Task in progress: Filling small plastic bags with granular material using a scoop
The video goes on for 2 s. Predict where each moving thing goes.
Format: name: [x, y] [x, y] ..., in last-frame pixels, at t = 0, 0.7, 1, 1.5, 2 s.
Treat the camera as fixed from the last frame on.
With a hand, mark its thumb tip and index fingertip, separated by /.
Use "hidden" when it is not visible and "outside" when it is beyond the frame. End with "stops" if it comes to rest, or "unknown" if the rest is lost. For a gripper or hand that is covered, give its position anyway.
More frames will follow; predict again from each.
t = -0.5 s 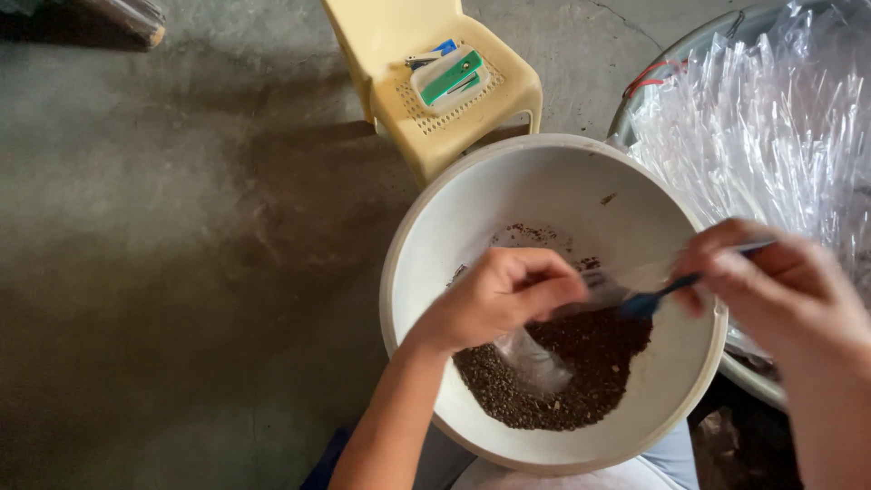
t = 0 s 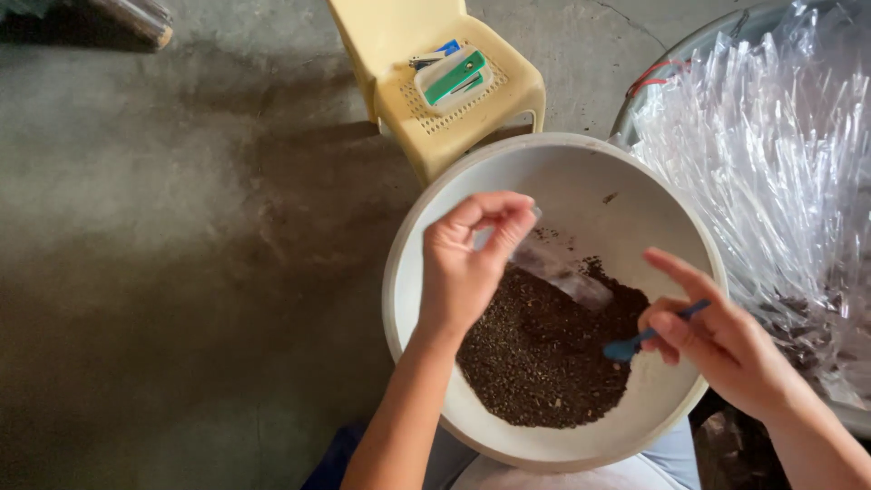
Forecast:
small blue plastic scoop: [649, 335] [594, 273] [662, 289] [688, 313] [717, 340]
small clear plastic bag: [558, 268] [568, 350] [594, 348] [568, 306] [595, 278]
left hand: [531, 221]/[530, 209] [640, 372]/[572, 342] [636, 359]/[602, 329] [649, 304]/[604, 287] [546, 237]/[554, 234]
right hand: [661, 323]/[645, 261] [579, 284]/[578, 298] [670, 260]/[654, 292] [595, 315]/[589, 295] [656, 319]/[637, 325]

